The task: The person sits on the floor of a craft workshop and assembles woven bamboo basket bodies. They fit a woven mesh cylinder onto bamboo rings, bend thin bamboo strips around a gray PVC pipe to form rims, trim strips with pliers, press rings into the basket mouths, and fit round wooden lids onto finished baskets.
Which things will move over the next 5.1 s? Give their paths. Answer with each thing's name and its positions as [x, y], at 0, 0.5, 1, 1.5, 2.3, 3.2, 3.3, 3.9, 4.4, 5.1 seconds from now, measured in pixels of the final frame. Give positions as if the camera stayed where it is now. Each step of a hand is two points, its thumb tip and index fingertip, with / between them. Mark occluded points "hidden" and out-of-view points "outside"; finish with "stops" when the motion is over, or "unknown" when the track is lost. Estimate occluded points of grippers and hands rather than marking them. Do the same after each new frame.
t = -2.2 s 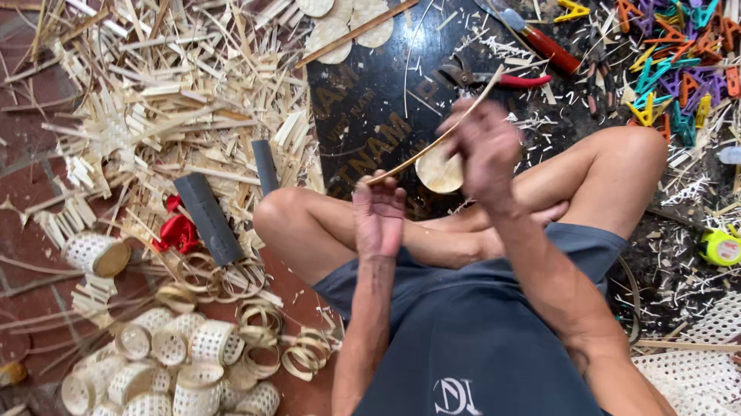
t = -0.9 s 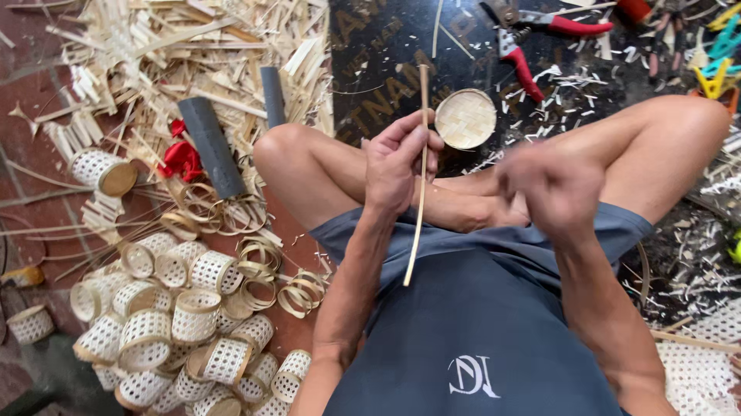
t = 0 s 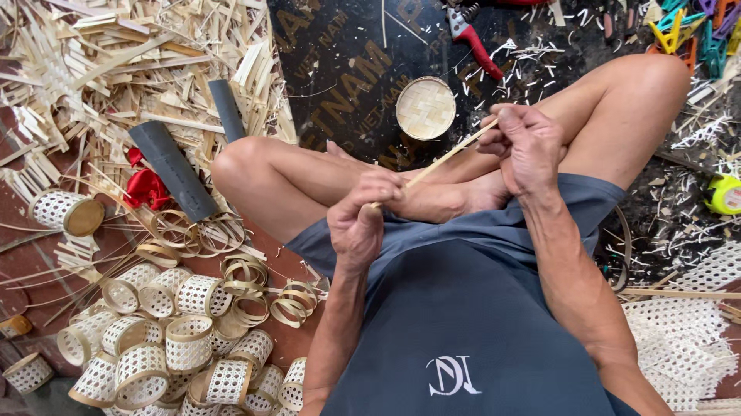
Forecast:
thin bamboo strip: [434, 165] [331, 181] [377, 143] [353, 161] [343, 176] [336, 176] [336, 175] [396, 152] [220, 58] [344, 164]
dark-handled pliers: [619, 16] outside outside [383, 175] [381, 197] [386, 204] [391, 207] [475, 174] [451, 175] [448, 172]
left hand: [374, 214]/[389, 203] [343, 209]/[348, 209] [384, 139]/[388, 132] [385, 158]/[387, 151] [377, 177]/[380, 173] [368, 193]/[369, 193] [369, 191]/[369, 191] [346, 192]/[350, 182] [189, 138]/[209, 117] [397, 165]/[398, 154]
right hand: [507, 111]/[494, 111] outside [621, 9]/outside [435, 193]/[440, 175] [425, 204]/[437, 193] [419, 220]/[429, 213] [421, 220]/[429, 213] [468, 175]/[460, 182] [455, 197]/[451, 189] [459, 182]/[468, 161]

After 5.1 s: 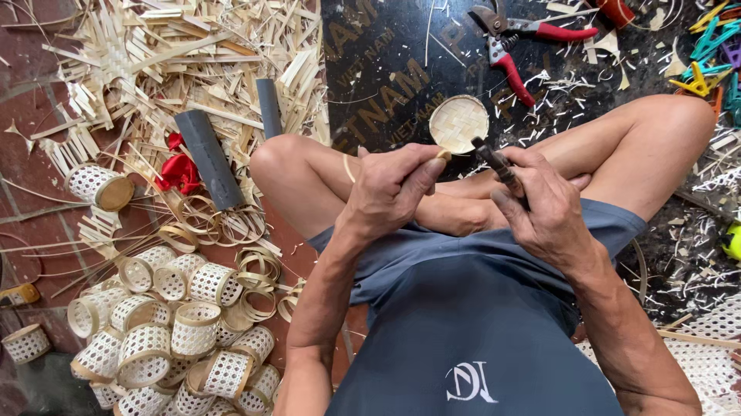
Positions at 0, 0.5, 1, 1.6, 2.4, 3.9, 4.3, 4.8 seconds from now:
thin bamboo strip: [388, 162] [401, 177] [402, 182] [434, 170] [410, 143] [462, 96] stops
dark-handled pliers: [501, 169] [489, 190] [491, 198] [487, 188] hidden [659, 41] stops
left hand: [438, 168]/[439, 158] [461, 180]/[458, 180] [454, 193]/[454, 189] [462, 182]/[452, 187] [386, 128]/[400, 121] [446, 171]/[452, 160] [458, 148]/[458, 146] [452, 146]/[451, 144]
right hand: [492, 192]/[504, 173] [488, 209]/[510, 201] [490, 221]/[509, 217] [494, 220]/[501, 211] [586, 69]/[601, 78] [487, 158]/[488, 154] [475, 161]/[476, 154] [463, 139]/[465, 139]

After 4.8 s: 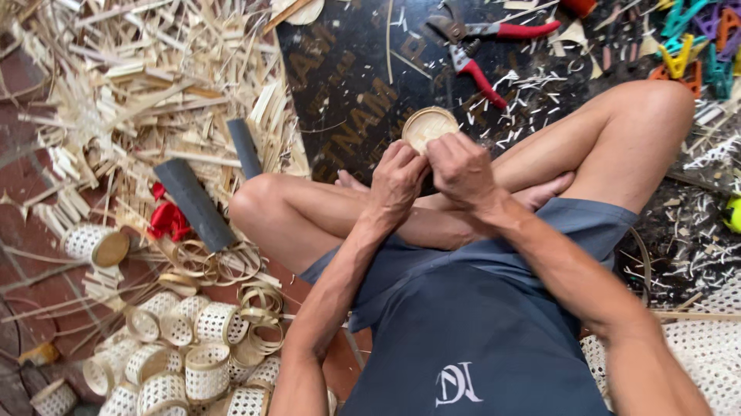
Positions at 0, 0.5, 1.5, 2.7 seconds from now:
right hand: [436, 155]/[438, 155] [447, 167]/[446, 163] [439, 162]/[447, 162] [437, 157]/[445, 161]

